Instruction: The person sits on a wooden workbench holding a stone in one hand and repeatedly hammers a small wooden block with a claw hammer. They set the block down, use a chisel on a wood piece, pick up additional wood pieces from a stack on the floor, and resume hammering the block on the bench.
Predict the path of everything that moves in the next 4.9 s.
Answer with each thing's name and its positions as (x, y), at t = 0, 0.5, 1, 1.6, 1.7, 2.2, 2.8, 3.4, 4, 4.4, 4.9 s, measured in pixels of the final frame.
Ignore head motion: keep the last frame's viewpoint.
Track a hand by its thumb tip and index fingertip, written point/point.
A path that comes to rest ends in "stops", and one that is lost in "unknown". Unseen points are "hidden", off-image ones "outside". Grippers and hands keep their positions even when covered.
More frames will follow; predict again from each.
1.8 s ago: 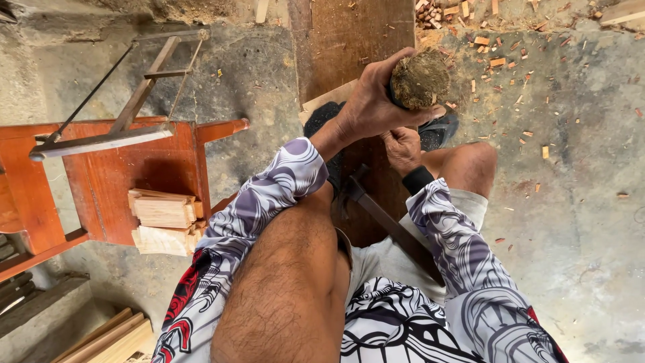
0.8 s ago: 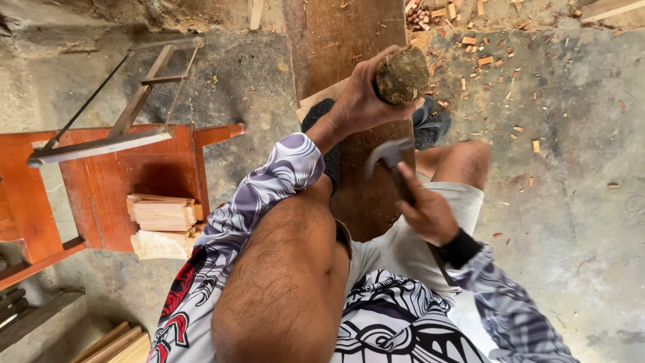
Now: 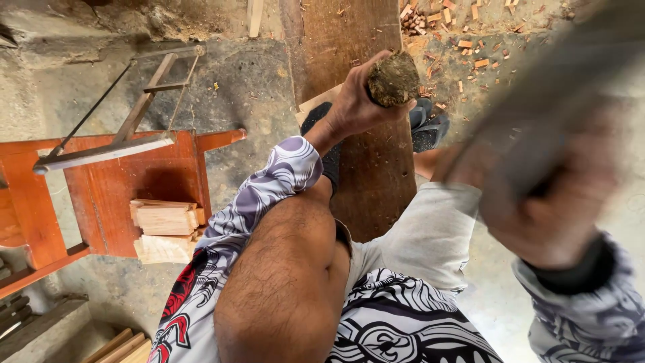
claw hammer: (539, 136) (464, 114) (425, 118) (452, 132) (454, 169) (395, 216) (388, 201) stops
chisel with mushroomed wooden handle: (391, 82) (382, 80) (379, 78) (376, 75) (360, 41) (337, 68) (301, 96) (406, 47) (417, 62) stops
small notched wooden block: (322, 102) (322, 102) (322, 102) (322, 102) (322, 102) (322, 102) (348, 88) (304, 58) stops
left hand: (412, 103)/(406, 72) (409, 101)/(411, 64) (403, 102)/(408, 60) (401, 92)/(399, 62) (402, 68)/(397, 38) (344, 89)/(331, 71) (304, 109)/(300, 97) (415, 74)/(417, 13) (413, 90)/(425, 40) stops
right hand: (479, 164)/(498, 138) (456, 147)/(478, 81) (436, 152)/(443, 87) (434, 162)/(458, 108) (429, 179)/(456, 134) (385, 209)/(390, 188) (363, 102)/(368, 84) (379, 98)/(376, 97) (384, 113)/(382, 110) (396, 137)/(395, 132) (369, 107)/(369, 101)

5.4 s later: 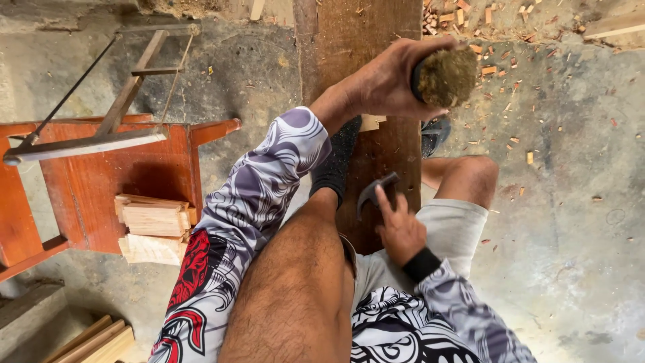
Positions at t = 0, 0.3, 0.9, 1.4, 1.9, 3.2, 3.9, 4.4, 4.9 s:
claw hammer: (395, 224) (432, 221) (471, 132) (484, 126) (473, 126) (381, 226) stops
chisel with mushroomed wooden handle: (441, 79) (431, 67) (421, 83) (420, 77) (412, 82) (423, 96) (449, 127) (449, 123) (449, 121)
left hand: (439, 113)/(463, 44) (435, 107)/(456, 51) (419, 104)/(431, 81) (423, 102)/(434, 67) (421, 101)/(428, 75) (456, 128)/(447, 68) (453, 159)/(469, 103) (451, 155)/(467, 96) (451, 153)/(465, 90)
right hand: (380, 225)/(381, 185) (418, 229)/(434, 187) (457, 155)/(491, 88) (466, 143)/(505, 73) (460, 148)/(498, 79) (379, 127)/(391, 126) (383, 150)/(381, 153) stops

